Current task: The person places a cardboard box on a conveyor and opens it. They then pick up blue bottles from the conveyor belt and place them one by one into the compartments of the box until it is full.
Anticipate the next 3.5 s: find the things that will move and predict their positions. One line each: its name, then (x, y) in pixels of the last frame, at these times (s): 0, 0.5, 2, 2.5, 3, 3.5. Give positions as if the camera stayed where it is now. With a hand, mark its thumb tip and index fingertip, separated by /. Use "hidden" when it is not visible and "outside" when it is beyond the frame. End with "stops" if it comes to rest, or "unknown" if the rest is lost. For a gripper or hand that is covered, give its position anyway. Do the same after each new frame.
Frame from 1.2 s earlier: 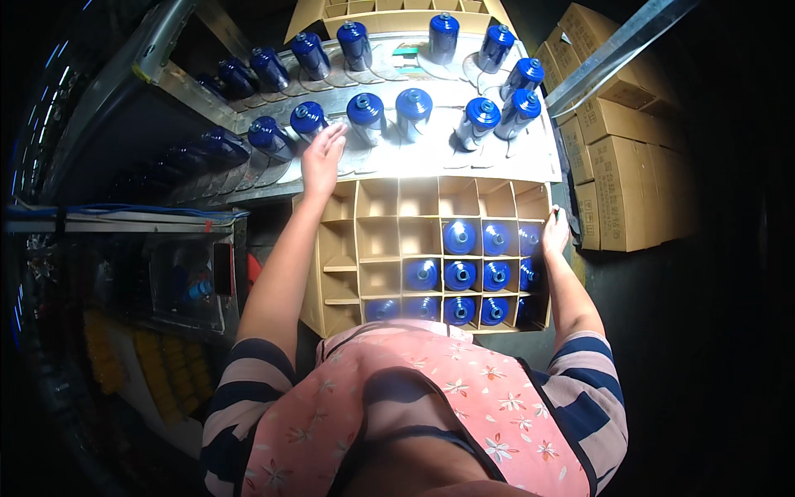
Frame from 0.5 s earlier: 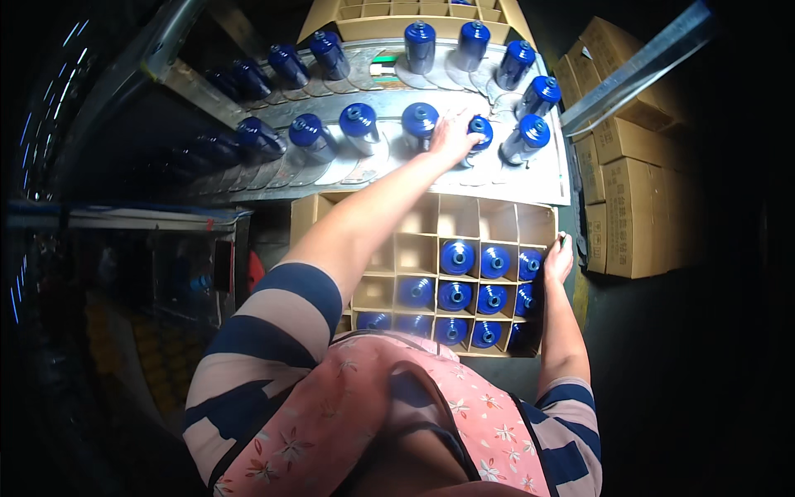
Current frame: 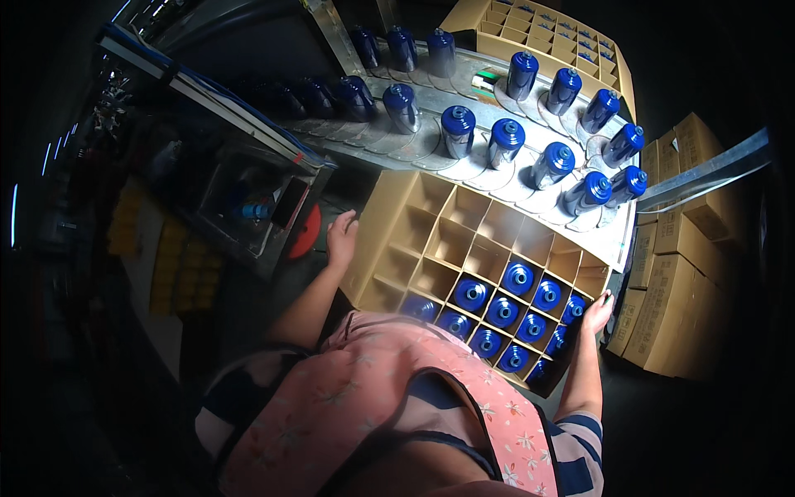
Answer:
cardboard box with dividers: (478, 280) (489, 275) (469, 283) (506, 271) (495, 276) (499, 277)
left hand: (360, 223)/(358, 213) (391, 251)/(386, 256) (338, 267)/(343, 262) (285, 263)/(284, 258) (316, 247)/(313, 243) (426, 251)/(400, 226)
right hand: (608, 289)/(608, 293) (614, 285)/(616, 288) (449, 240)/(442, 233) (624, 312)/(627, 315) (604, 319)/(593, 330) (608, 311)/(598, 323)

